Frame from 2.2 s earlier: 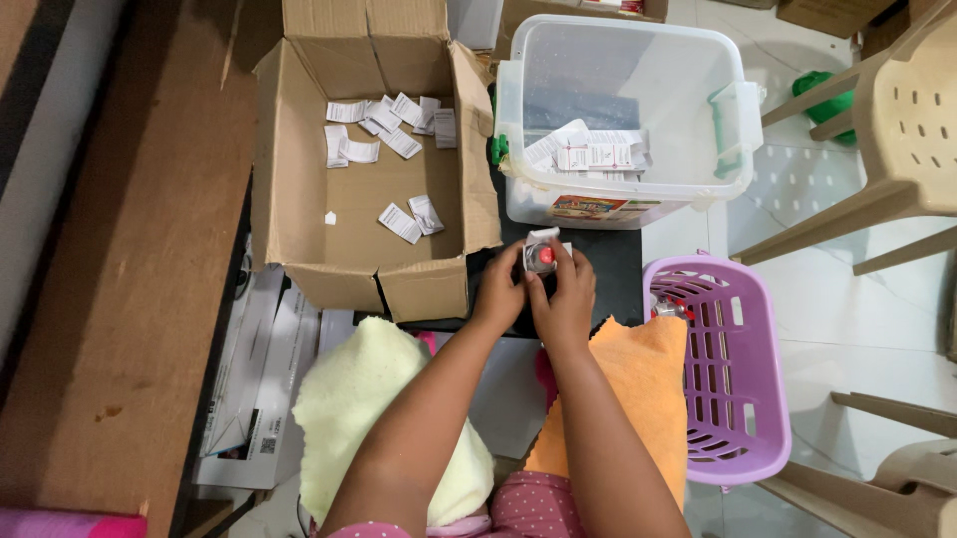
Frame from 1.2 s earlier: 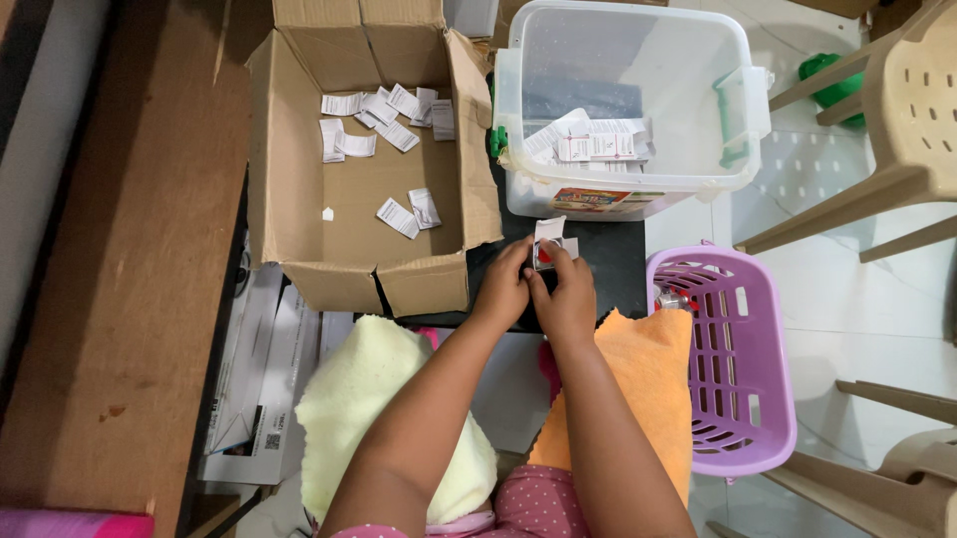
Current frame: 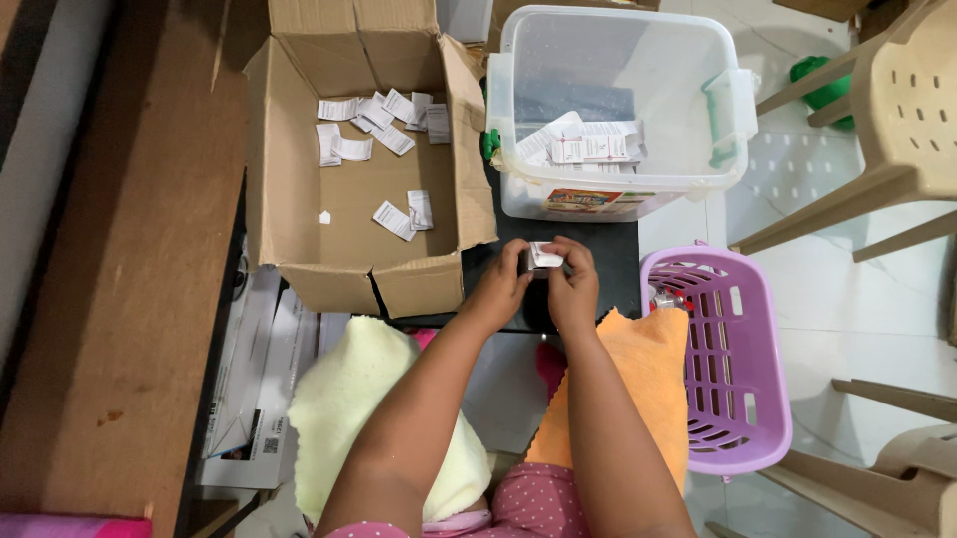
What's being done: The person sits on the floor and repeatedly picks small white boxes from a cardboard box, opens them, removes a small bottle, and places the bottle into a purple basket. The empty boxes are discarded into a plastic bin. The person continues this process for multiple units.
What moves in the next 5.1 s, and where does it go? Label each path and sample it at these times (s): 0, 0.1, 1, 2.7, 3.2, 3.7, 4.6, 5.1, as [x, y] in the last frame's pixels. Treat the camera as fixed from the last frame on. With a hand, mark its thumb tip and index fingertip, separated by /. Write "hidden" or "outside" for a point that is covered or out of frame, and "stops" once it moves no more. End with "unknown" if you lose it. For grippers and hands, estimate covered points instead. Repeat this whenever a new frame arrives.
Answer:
right hand: [557, 264]/[548, 245] [556, 267]/[548, 245] [547, 275]/[539, 252] [630, 532]/[628, 500] [783, 495]/[787, 474] [650, 362]/[655, 358] [632, 301]/[646, 293] [682, 302]/[691, 291]

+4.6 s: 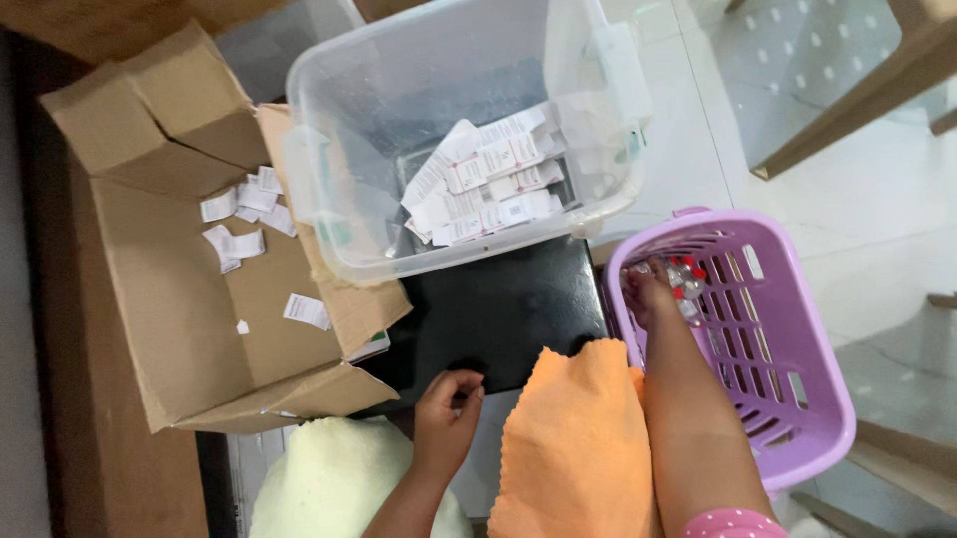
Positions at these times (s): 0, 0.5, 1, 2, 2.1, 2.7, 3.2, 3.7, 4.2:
red-capped glass vial: hidden [679, 284] [457, 347] stops
small white medicine carton: hidden hidden hidden hidden [477, 156] [404, 349] [345, 356] [344, 352] [333, 351]
left hand: [480, 389]/[479, 378] [479, 389]/[477, 379] [479, 383]/[474, 371] [463, 380]/[456, 367] [465, 383]/[456, 369] [434, 393]/[352, 349] [365, 398]/[321, 326] [354, 414]/[315, 325] [358, 385]/[310, 328]
right hand: [630, 270]/[647, 253] [654, 289]/[665, 269] [480, 365]/[487, 310] [508, 175]/[521, 152] [493, 163]/[498, 131] [412, 365]/[422, 334] [392, 369]/[376, 340] [377, 384]/[366, 343] [371, 422]/[366, 360]

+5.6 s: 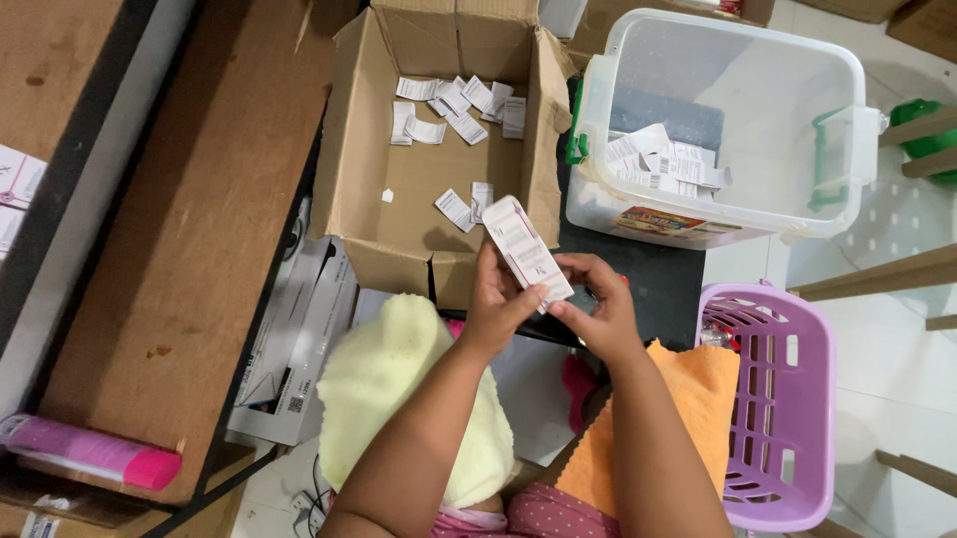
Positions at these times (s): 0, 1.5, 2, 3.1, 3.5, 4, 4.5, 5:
red-capped glass vial: [607, 281] [607, 281] [607, 281] [607, 281] [621, 289] [630, 325] [621, 316] [607, 279]
small white medicine carton: [526, 253] [557, 261] [592, 246] [588, 260] stops
folded paper leaflet: [481, 200] [481, 200] [481, 200] [484, 193] [528, 210] [580, 307] [590, 306] [583, 285]
left hand: [543, 290]/[519, 230] [571, 293]/[534, 234] [559, 305]/[542, 239] [466, 209]/[463, 196] [520, 222]/[535, 226] [556, 309]/[575, 289] [587, 307]/[596, 291] [587, 305]/[575, 264]
right hand: [550, 306]/[559, 261] [577, 284]/[603, 249] [573, 282]/[594, 237] [590, 279]/[619, 245] [608, 305]/[627, 268] [630, 317]/[626, 311] [614, 312]/[619, 301] [600, 275]/[605, 265]

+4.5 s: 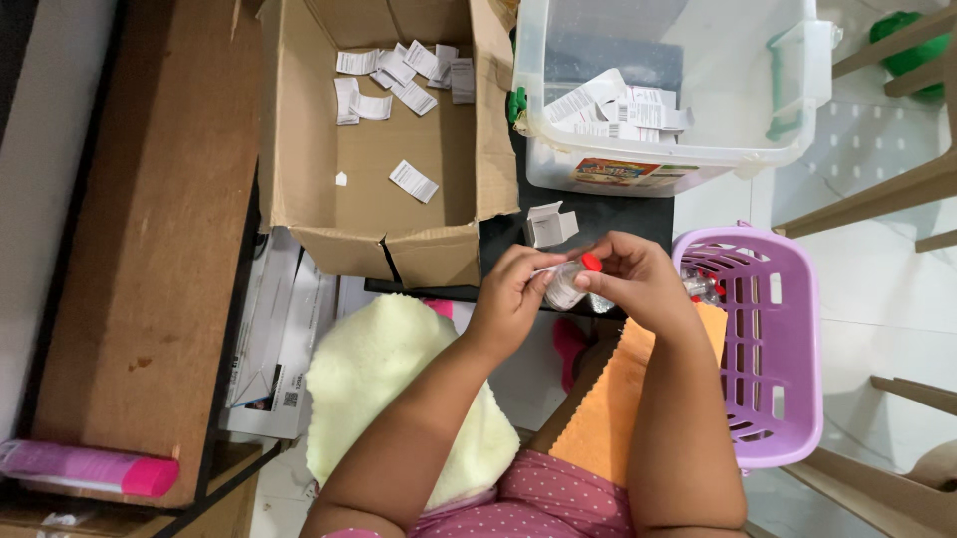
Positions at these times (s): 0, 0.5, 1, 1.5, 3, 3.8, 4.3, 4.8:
red-capped glass vial: [573, 279] [554, 244] [549, 236] [625, 217] [557, 235] [563, 243] [556, 234] hidden
folded paper leaflet: [550, 273] [542, 253] [536, 240] [601, 220] hidden hidden hidden hidden
left hand: [551, 275]/[558, 257] [552, 273]/[534, 232] [532, 263]/[519, 233] [567, 266]/[547, 226] [549, 254]/[533, 217] [545, 258]/[542, 232] stops
right hand: [580, 276]/[585, 265] [562, 241]/[568, 230] [529, 259]/[564, 211] [601, 235]/[631, 186] [548, 256]/[553, 221] [541, 263]/[555, 227] [552, 263]/[563, 230] [587, 224]/[594, 209]

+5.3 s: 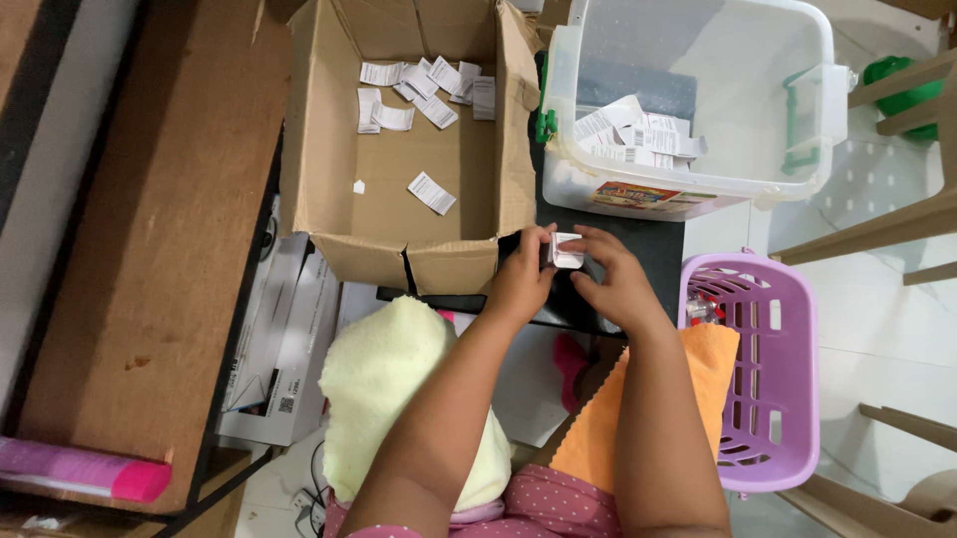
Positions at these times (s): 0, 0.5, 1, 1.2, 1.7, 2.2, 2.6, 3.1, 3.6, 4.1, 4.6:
small white medicine carton: [565, 250] [564, 250] [564, 246] [558, 246] [559, 236] [547, 289] outside outside hidden hidden hidden
left hand: [552, 266]/[544, 238] [551, 266]/[552, 234] [553, 266]/[549, 231] [551, 264]/[549, 228] [550, 262]/[545, 233] [538, 303]/[542, 268] outside outside outside outside outside
right hand: [573, 272]/[567, 246] [562, 270]/[574, 250] [569, 258]/[572, 246] [561, 261]/[565, 252] [557, 257]/[559, 253] [616, 310]/[621, 276] [592, 303]/[595, 283] [571, 306]/[574, 288] stops

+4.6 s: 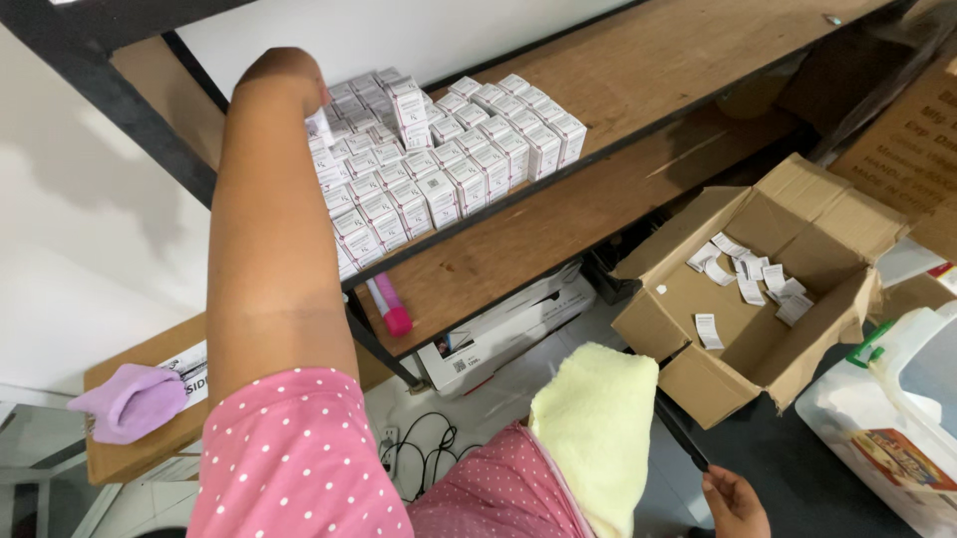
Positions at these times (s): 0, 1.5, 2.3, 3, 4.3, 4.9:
small white medicine carton: [318, 126] hidden [305, 155] [305, 155] [305, 155] hidden
small white medicine carton: [410, 114] [354, 126] [332, 130] [332, 130] [332, 130] hidden
left hand: [316, 98]/[317, 99] [334, 111]/[357, 91] [433, 145]/[415, 122] [412, 139]/[421, 120] [557, 147]/[548, 115] [629, 221]/[621, 195]
right hand: [704, 474]/[710, 463] [709, 471]/[715, 460] [709, 475]/[715, 464] [713, 479]/[716, 471] [724, 468]/[729, 458] [668, 480]/[672, 469]

